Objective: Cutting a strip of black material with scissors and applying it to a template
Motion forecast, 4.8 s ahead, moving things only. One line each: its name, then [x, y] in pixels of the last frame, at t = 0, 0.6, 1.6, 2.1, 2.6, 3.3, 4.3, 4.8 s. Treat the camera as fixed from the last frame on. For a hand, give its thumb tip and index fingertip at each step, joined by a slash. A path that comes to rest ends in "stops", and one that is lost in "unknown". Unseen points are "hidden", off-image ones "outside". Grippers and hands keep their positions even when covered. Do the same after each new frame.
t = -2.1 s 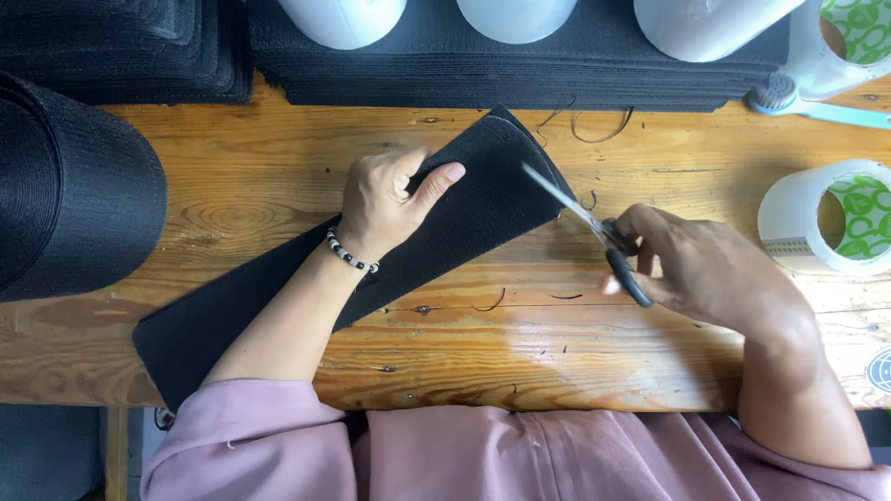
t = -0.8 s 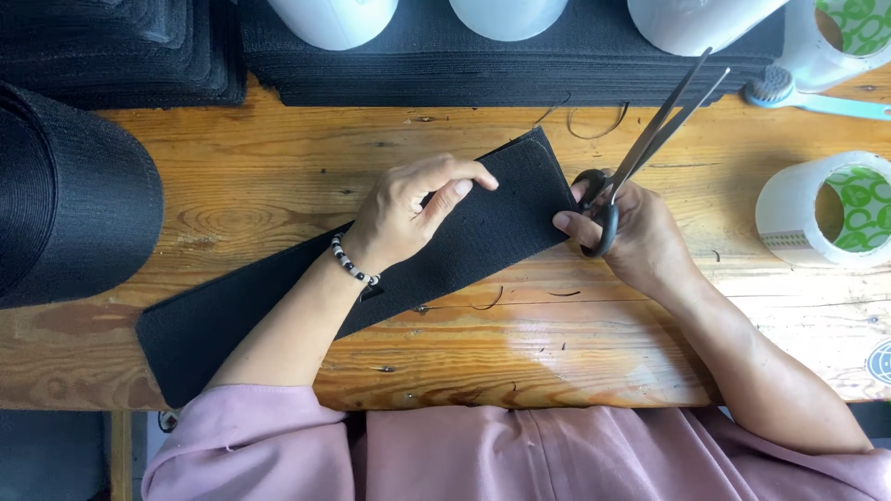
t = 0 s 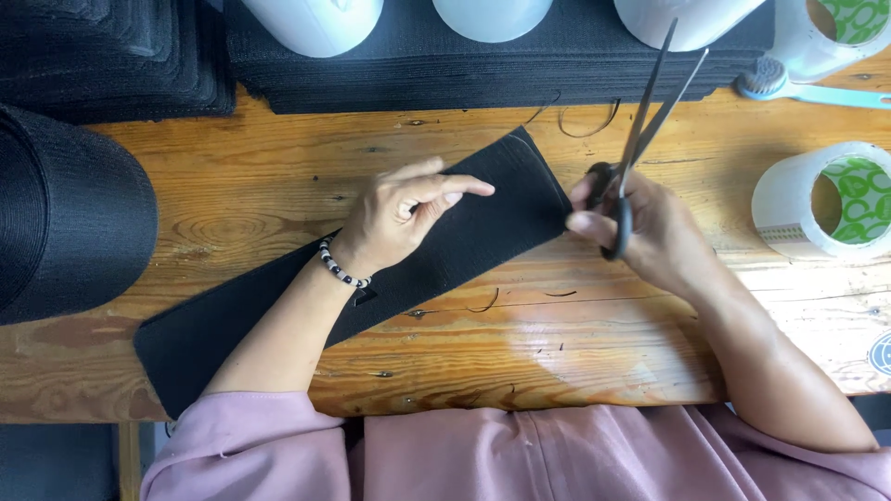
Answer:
long black fabric strip: [401, 283] [389, 271] stops
black-handled scissors: [626, 167] [613, 216] [595, 233] [586, 227] [585, 226] [584, 222] stops
left hand: [457, 193]/[484, 193] [443, 178]/[470, 169] [440, 170]/[461, 166] stops
right hand: [569, 227]/[577, 196] [640, 272]/[603, 262] [625, 289]/[595, 278] [625, 285]/[586, 276] [609, 279]/[586, 275] stops

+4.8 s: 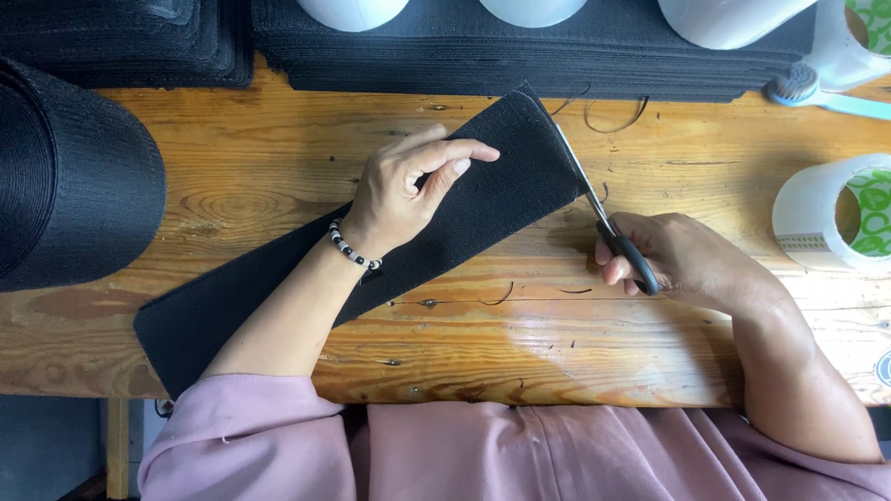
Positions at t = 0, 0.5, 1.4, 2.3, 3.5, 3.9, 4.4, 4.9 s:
long black fabric strip: [406, 259] [408, 259] [409, 261] [408, 265] [413, 268] [415, 272] [415, 270] [419, 276]
left hand: [465, 159]/[491, 155] [465, 160]/[489, 157] [465, 166]/[490, 160] [462, 166]/[487, 164] [469, 173]/[493, 168] [474, 180]/[499, 174] [471, 180]/[497, 173] [481, 187]/[505, 182]
right hand: [620, 276]/[609, 271] [626, 276]/[607, 276] [629, 278]/[605, 272] [627, 269]/[609, 273] [616, 260]/[610, 274] [610, 271]/[612, 261] [600, 269]/[617, 265] [605, 275]/[611, 261]

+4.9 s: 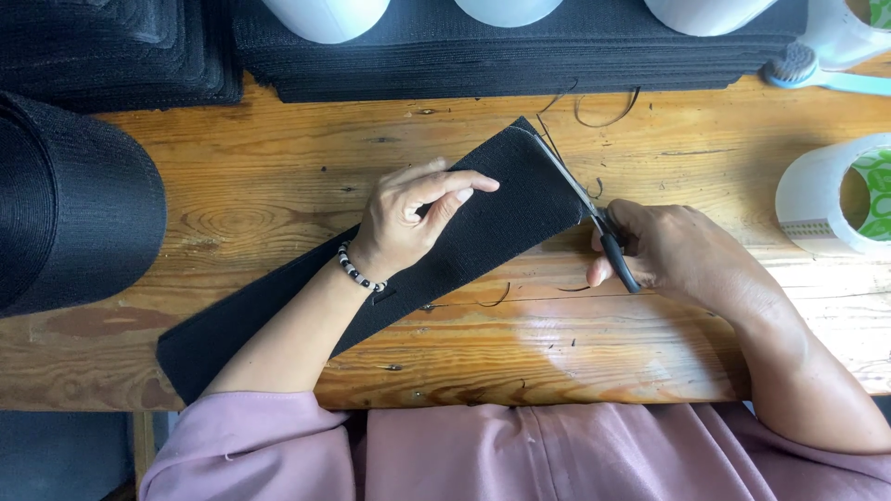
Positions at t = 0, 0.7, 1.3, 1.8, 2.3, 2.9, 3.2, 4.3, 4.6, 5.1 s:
right hand: [601, 273]/[607, 258] [602, 260]/[613, 263] [579, 269]/[598, 245] [588, 262]/[612, 250] [585, 265]/[624, 252] [589, 271]/[608, 257] [594, 270]/[611, 253] [605, 264]/[605, 265] [603, 268]/[608, 262] [588, 263]/[619, 253]

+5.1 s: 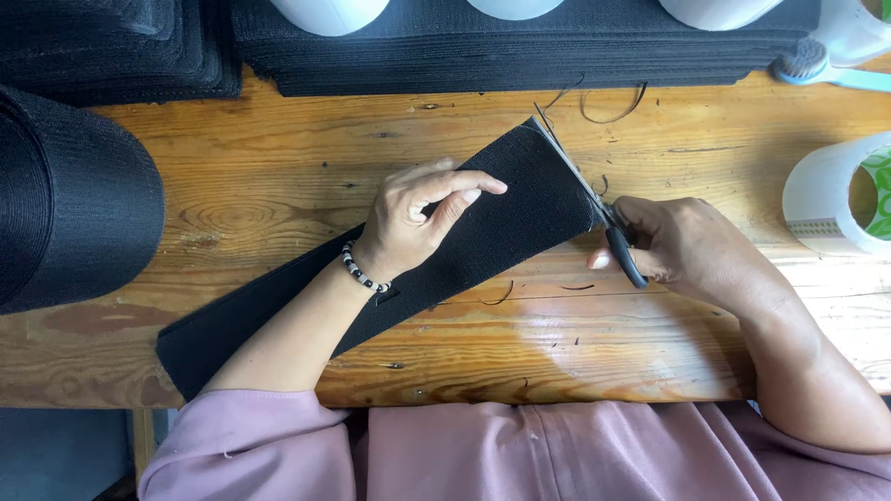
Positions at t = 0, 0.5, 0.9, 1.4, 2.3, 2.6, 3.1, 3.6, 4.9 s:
black-handled scissors: [600, 207] [599, 212] [600, 206] [600, 210] [618, 193] [614, 205] [618, 206] [609, 204] [604, 212]
left hand: [471, 190]/[500, 188] [478, 195]/[504, 192] [475, 194]/[501, 191] [484, 202]/[510, 198] [483, 199]/[509, 196] [478, 194]/[504, 188] [474, 187]/[500, 181] [478, 187]/[504, 182] [486, 201]/[511, 195]
right hand: [594, 262]/[625, 252] [593, 267]/[622, 250] [589, 261]/[628, 249] [591, 267]/[618, 246] [635, 253]/[618, 234] [624, 270]/[621, 245] [625, 273]/[625, 244] [632, 265]/[613, 237] [606, 285]/[630, 241]

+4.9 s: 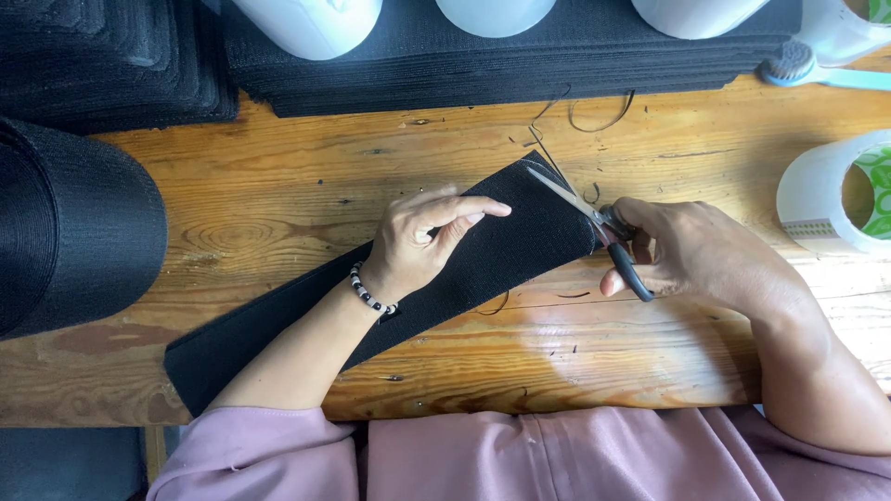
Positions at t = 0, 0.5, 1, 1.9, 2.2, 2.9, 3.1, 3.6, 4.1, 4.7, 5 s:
right hand: [601, 292]/[624, 248] [597, 289]/[628, 251] [590, 287]/[642, 254] [590, 288]/[627, 251] [588, 284]/[628, 251] [584, 281]/[616, 249] [585, 282]/[624, 250] [586, 280]/[616, 256] [583, 278]/[635, 250] stops

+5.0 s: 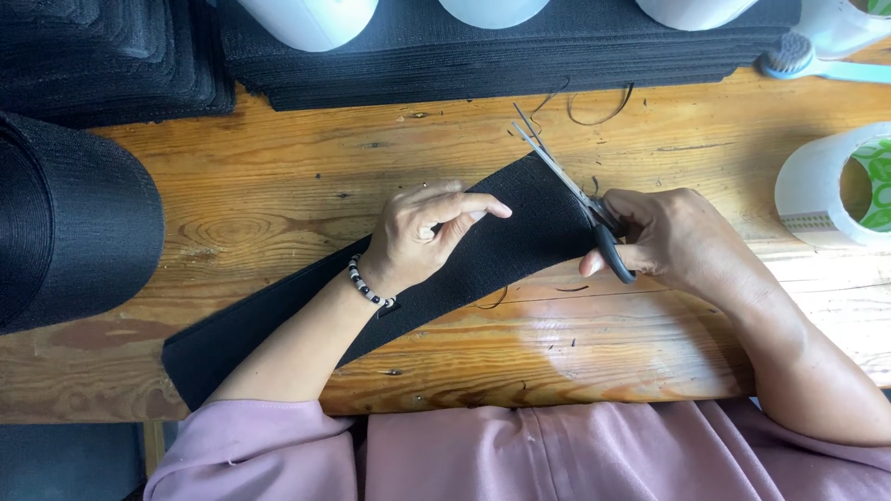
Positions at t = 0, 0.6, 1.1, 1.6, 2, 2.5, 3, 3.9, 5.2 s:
black-handled scissors: [585, 202] [586, 203] [585, 202] [586, 202] [587, 201] [584, 199] [584, 201] [617, 191] [603, 194]
left hand: [479, 211]/[504, 212] [482, 213]/[507, 213] [480, 211]/[505, 212] [485, 211]/[507, 214] [482, 210]/[507, 213] [486, 210]/[509, 213] [487, 212]/[511, 214] [483, 199]/[488, 172] [487, 206]/[478, 192]
right hand: [579, 269]/[631, 242] [581, 269]/[619, 247] [578, 264]/[629, 245] [577, 263]/[624, 245] [582, 259]/[635, 242] [578, 261]/[627, 243] [575, 259]/[615, 245] [574, 224]/[584, 205] [578, 238]/[598, 228]

